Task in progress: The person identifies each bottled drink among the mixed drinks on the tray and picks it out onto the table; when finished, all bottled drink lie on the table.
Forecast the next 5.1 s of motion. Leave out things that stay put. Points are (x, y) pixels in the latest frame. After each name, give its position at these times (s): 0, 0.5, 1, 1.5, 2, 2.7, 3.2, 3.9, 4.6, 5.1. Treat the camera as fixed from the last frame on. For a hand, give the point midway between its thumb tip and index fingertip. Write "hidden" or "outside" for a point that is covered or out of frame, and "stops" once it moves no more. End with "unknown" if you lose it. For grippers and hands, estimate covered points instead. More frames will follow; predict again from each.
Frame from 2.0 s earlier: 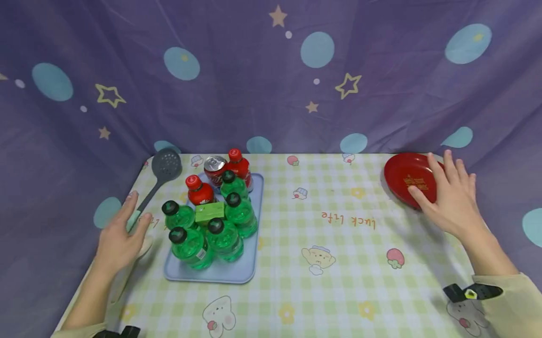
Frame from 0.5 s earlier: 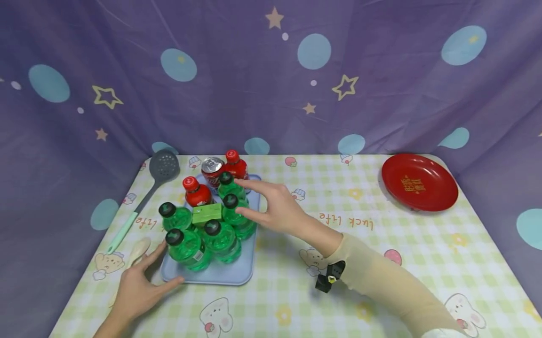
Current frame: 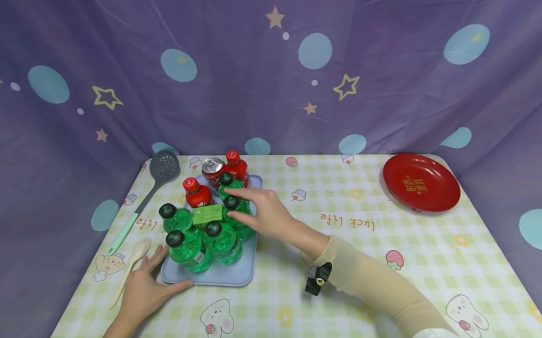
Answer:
green bottle with black cap: (240, 219) (242, 215) (264, 182) (275, 161) stops
right hand: (219, 203) (225, 198) (251, 164) (264, 143) (265, 141) (266, 141) (261, 129) (220, 140) (216, 155) (220, 157)

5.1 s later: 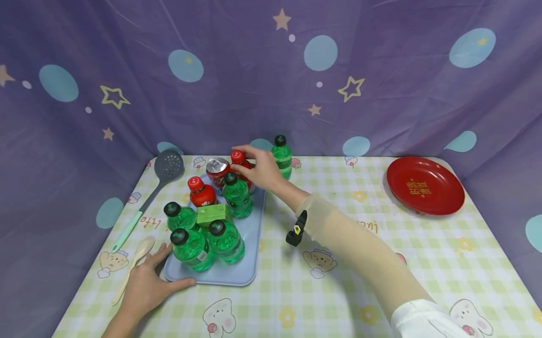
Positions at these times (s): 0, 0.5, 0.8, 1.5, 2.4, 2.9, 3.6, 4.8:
red bottle with red cap: (241, 170) (243, 169) (248, 163) (278, 158) (314, 149) (317, 152) (315, 157) (316, 158)
right hand: (225, 157) (227, 156) (231, 147) (262, 138) (304, 129) (309, 133) (308, 137) (301, 115)

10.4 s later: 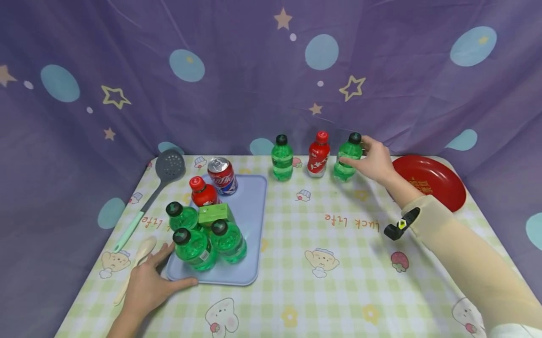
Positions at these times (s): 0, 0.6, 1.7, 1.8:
right hand: (340, 151) (340, 149) (346, 124) (345, 118)

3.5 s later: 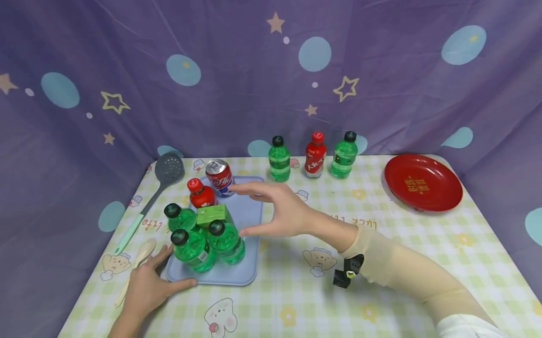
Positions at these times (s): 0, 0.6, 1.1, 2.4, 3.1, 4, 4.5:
green bottle with black cap: (226, 242) (226, 242) (226, 241) (227, 239) (256, 214) (337, 176) (369, 163)
right hand: (229, 211) (222, 234) (216, 239) (215, 238) (245, 211) (330, 171) (362, 157)

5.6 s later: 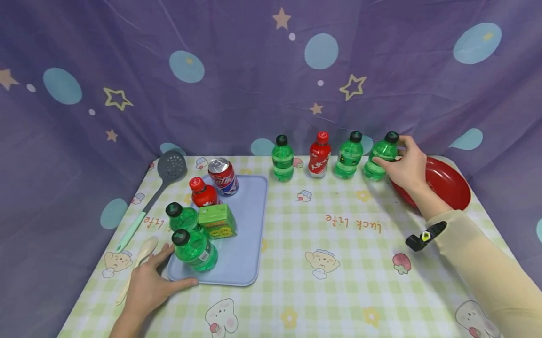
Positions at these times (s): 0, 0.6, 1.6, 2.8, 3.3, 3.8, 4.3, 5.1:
right hand: (377, 148) (378, 148) (378, 147) (297, 104) (218, 133) (188, 165) (187, 182) (191, 194)

